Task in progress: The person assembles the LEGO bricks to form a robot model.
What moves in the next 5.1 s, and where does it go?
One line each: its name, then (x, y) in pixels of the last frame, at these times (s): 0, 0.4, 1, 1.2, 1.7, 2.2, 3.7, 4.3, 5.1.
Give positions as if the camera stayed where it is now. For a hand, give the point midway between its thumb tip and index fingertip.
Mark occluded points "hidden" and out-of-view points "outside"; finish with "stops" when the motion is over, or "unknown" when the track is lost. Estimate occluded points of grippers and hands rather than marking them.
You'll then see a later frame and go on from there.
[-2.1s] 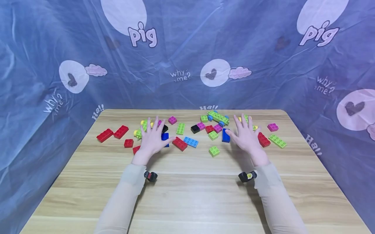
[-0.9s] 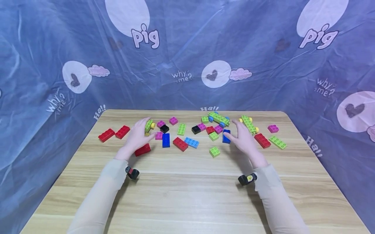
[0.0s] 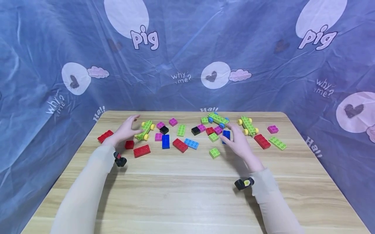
green brick car base with yellow wheels: (145, 129) (145, 129) (145, 129) (145, 129) (146, 128) (147, 128) (172, 131) (185, 151) (191, 164)
left hand: (143, 123) (146, 126) (149, 129) (149, 129) (150, 131) (150, 131) (177, 133) (192, 154) (198, 169)
right hand: (227, 130) (225, 130) (222, 132) (220, 133) (220, 134) (219, 134) (204, 141) (199, 154) (199, 167)

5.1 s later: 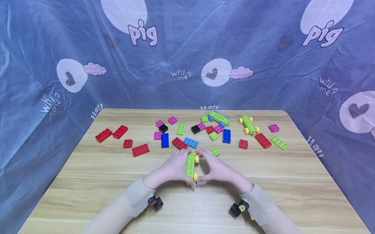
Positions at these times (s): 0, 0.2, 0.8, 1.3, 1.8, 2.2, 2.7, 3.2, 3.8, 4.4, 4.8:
green brick car base with yellow wheels: (191, 166) (192, 167) (193, 171) stops
left hand: (198, 169) (199, 171) (200, 173) (200, 174) (196, 175) (194, 170) (183, 150) (167, 133) (164, 133) (162, 135) (162, 136)
right hand: (199, 167) (199, 169) (200, 172) stops

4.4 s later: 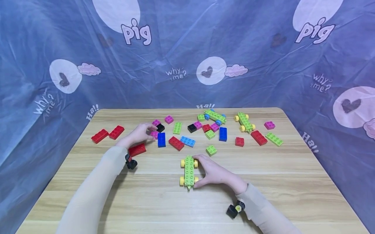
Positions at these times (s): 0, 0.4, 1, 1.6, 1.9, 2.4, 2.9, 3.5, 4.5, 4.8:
small magenta square brick: (154, 135) (154, 135) (153, 131) (170, 139) (178, 147) (186, 157) (188, 162) stops
left hand: (159, 134) (159, 135) (156, 132) (176, 140) (184, 148) (192, 160) (194, 165) stops

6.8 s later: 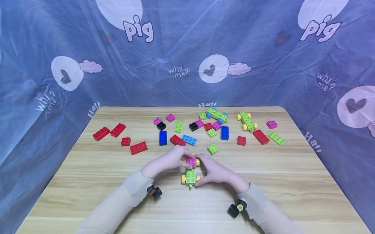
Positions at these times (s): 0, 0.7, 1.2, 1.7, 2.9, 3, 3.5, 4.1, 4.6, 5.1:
left hand: (197, 164) (197, 164) (197, 165) (197, 164) (182, 127) stops

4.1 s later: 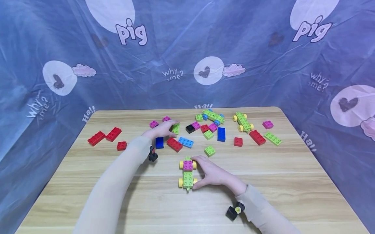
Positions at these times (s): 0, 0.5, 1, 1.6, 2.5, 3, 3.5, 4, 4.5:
lime green 2x4 plate: (175, 129) (175, 129) (176, 130) (177, 128) (182, 144) (184, 156) (186, 164) stops

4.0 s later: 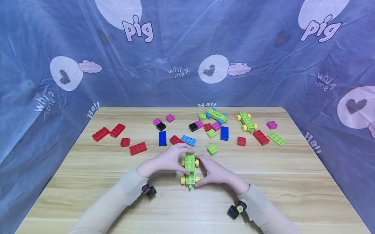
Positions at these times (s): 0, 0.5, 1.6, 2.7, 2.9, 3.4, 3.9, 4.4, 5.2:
left hand: (196, 165) (197, 165) (197, 165) (197, 165) (196, 165) (197, 165) (196, 165) (197, 164) (189, 146)

